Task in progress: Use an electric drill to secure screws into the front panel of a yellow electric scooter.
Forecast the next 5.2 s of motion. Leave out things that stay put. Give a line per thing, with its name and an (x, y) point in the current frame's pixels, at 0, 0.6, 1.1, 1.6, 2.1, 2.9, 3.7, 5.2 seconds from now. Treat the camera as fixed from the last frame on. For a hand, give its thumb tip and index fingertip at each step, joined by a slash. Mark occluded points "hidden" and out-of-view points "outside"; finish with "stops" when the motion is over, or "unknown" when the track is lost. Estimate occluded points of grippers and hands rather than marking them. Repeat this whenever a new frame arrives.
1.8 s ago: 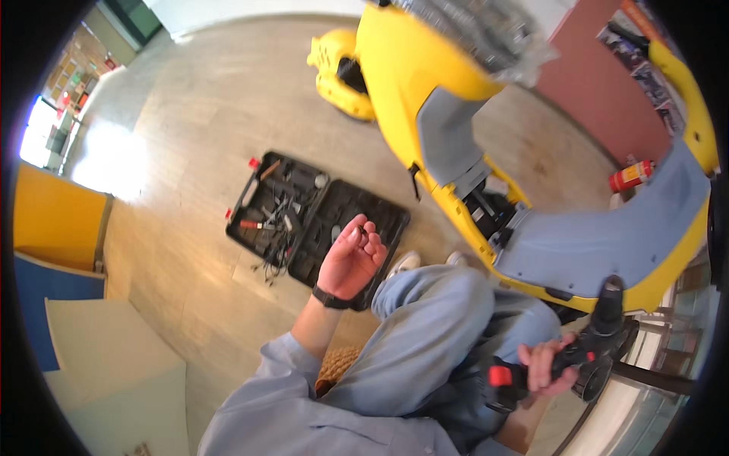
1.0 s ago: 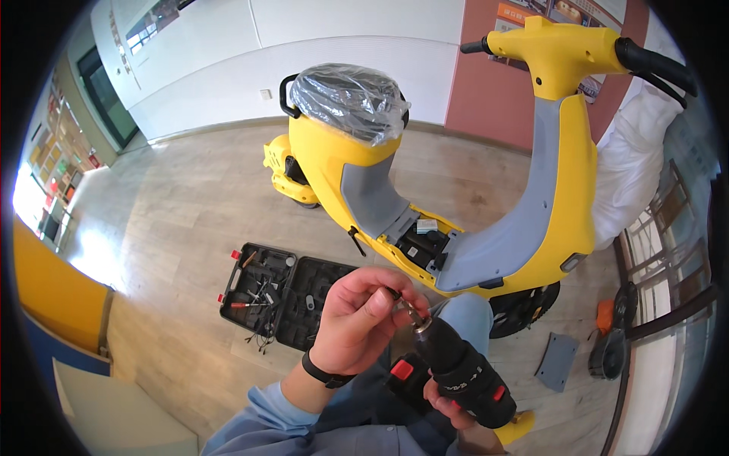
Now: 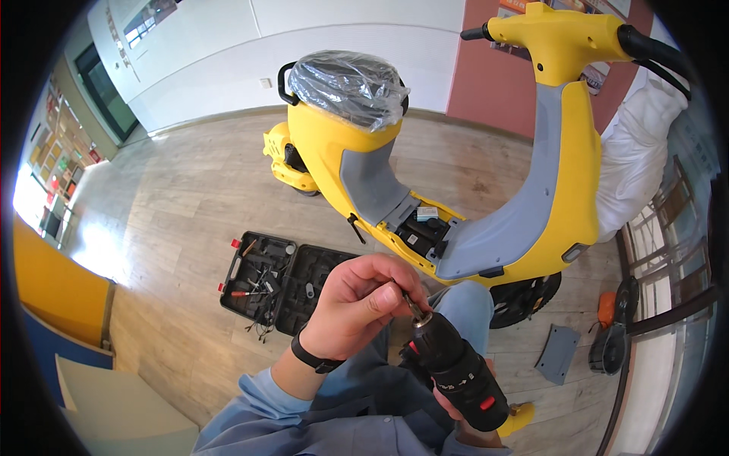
black cordless drill: (458, 374) (484, 366) (526, 343) (507, 347) (534, 335) (556, 367) (491, 398) (366, 278)
left hand: (394, 293)/(405, 286) (366, 292)/(374, 300) (325, 312)/(331, 308) (320, 341)/(313, 333) (325, 337)/(319, 335) (335, 341)/(335, 347) (381, 291)/(388, 327) (304, 286)/(308, 289)
right hand: (425, 382)/(432, 373) (462, 397)/(462, 363) (514, 366)/(504, 339) (484, 376)/(474, 344) (505, 369)/(497, 333) (539, 402)/(531, 378) (473, 423)/(458, 379) (379, 290)/(357, 300)

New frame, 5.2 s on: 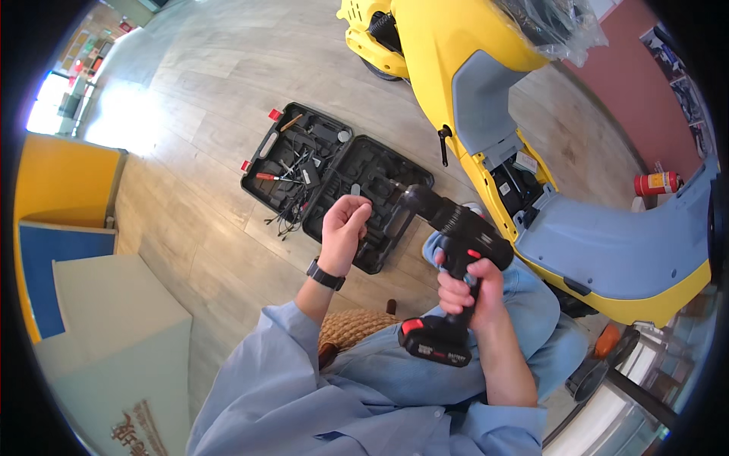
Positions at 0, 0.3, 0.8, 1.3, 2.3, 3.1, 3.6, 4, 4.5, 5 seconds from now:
black cordless drill: (465, 239) (483, 262) (485, 263) (486, 262) (482, 265) (480, 266) (481, 266) (546, 289) (629, 351) (686, 322)
small black screw: hidden hidden (419, 216) (419, 214) (382, 205) (387, 207) (386, 200) (544, 151) hidden hidden
left hand: (367, 206)/(371, 211) (388, 219)/(392, 211) (416, 223)/(414, 215) (412, 220)/(413, 213) (366, 200)/(379, 154) (385, 210)/(402, 174) (387, 207)/(398, 188) (532, 159)/(553, 143) unknown
right hand: (477, 267)/(441, 262) (498, 301)/(459, 291) (503, 305)/(463, 299) (503, 305)/(463, 299) (498, 309)/(450, 295) (492, 310)/(447, 294) (489, 314)/(444, 292) (520, 340)/(491, 281) (585, 389)/(607, 332) (671, 344)/(692, 286)

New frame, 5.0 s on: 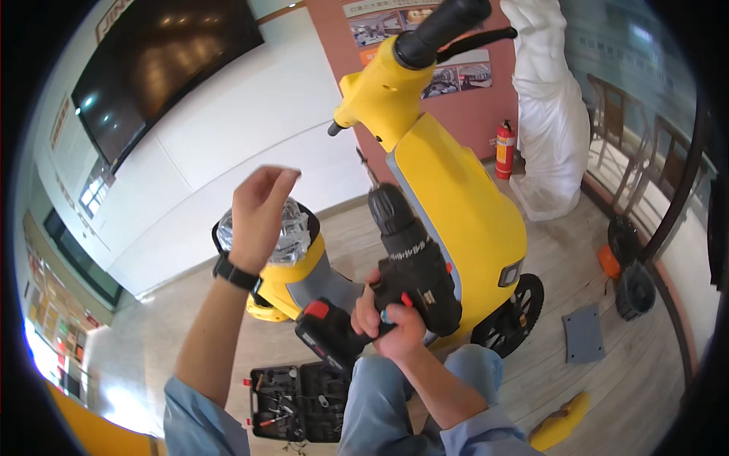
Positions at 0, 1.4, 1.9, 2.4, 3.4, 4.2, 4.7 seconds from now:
black cordless drill: (410, 277) (411, 180) (420, 177) (418, 174) (413, 174) (398, 187) (390, 190)
small black screw: (360, 155) (384, 84) (388, 86) (390, 85) (385, 86) hidden hidden
left hand: (285, 172)/(293, 175) (391, 91)/(382, 57) (393, 90)/(381, 50) (392, 90)/(380, 50) (391, 91)/(380, 53) (351, 87)/(351, 61) (355, 77)/(352, 54)
right hand: (393, 310)/(365, 277) (408, 201)/(378, 175) (406, 203)/(384, 176) (405, 204)/(390, 177) (401, 201)/(381, 171) (386, 169)/(394, 139) (378, 210)/(391, 176)

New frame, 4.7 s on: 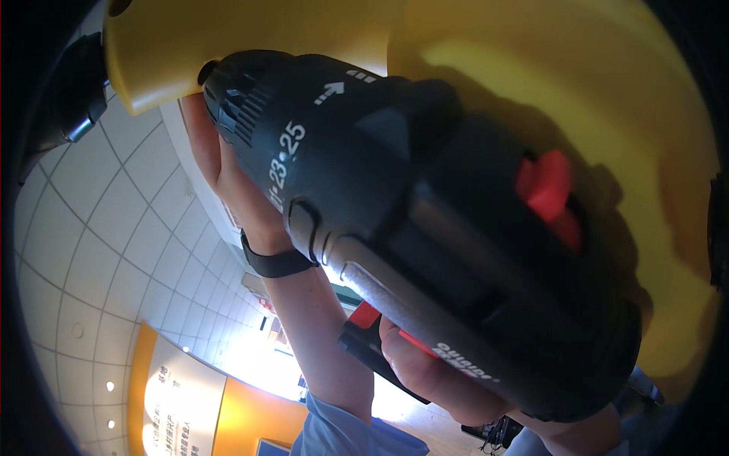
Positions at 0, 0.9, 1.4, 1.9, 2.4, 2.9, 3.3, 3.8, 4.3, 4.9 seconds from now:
black cordless drill: (439, 245) (429, 248) (416, 214) (419, 179) (453, 226) (444, 213) (437, 206) (456, 182) (502, 173) (516, 159)
left hand: (209, 97)/(200, 71) (222, 111)/(220, 69) (220, 99)/(225, 56) (225, 73)/(227, 49) (248, 94)/(242, 69) (217, 106)/(231, 46) (220, 108)/(224, 48) (270, 66)/(235, 41) (306, 44)/(260, 24) (309, 35)/(262, 17)
right hand: (415, 314)/(402, 215) (345, 321)/(319, 239) (359, 310)/(336, 243) (379, 294)/(353, 232) (411, 315)/(403, 306) (418, 292)/(403, 276) (408, 293)/(389, 231) (404, 284)/(382, 233) (451, 276)/(423, 204) (475, 264)/(438, 195)

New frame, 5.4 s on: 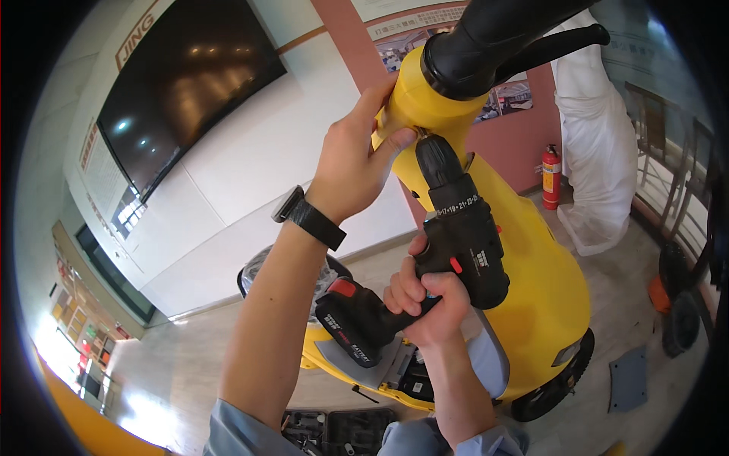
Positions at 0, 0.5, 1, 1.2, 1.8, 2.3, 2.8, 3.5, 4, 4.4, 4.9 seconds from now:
black cordless drill: (458, 245) (459, 251) (440, 373) (453, 409) (442, 410) (440, 408) (442, 412) (523, 438) (531, 430) stops
small black screw: hidden hidden hidden hidden hidden hidden hidden (433, 376) (476, 370) (471, 373) (467, 373)
left hand: (413, 132)/(398, 85) (417, 125)/(404, 82) (310, 238)/(318, 241) (308, 373)/(314, 381) outside outside outside (419, 377)/(432, 370) (467, 374)/(468, 359) stops
right hand: (430, 281)/(413, 248) (427, 290)/(410, 241) (428, 411)/(408, 384) (456, 435)/(430, 418) (448, 431)/(439, 427) (445, 425)/(435, 424) (452, 428)/(434, 423) outside outside/(500, 439) outside/(496, 439) outside/(496, 440)

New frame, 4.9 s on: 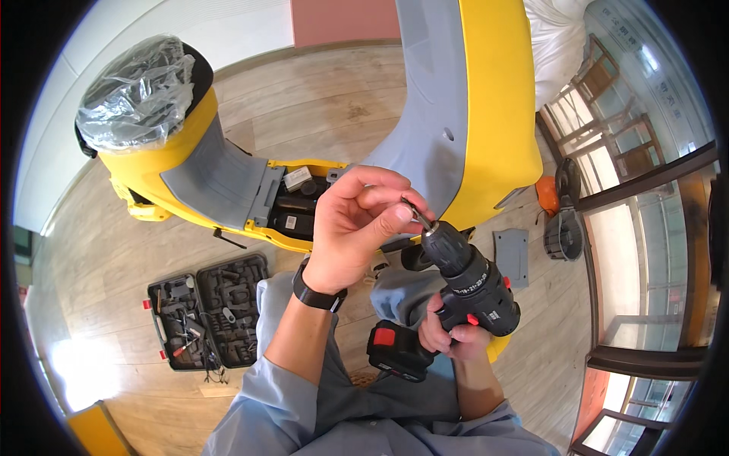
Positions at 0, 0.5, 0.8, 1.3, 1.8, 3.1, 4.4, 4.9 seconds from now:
black cordless drill: (474, 294) (473, 289) (501, 270) (600, 115) (541, 39) outside outside outside
small black screw: (408, 204) (409, 196) (457, 158) hidden hidden hidden hidden hidden
left hand: (406, 210)/(399, 180) (387, 192)/(395, 165) (329, 185)/(344, 197) outside unknown
right hand: (460, 337)/(432, 306) (465, 332)/(435, 299) (491, 324)/(453, 289) (592, 168)/(566, 81) (576, 106)/outside unknown

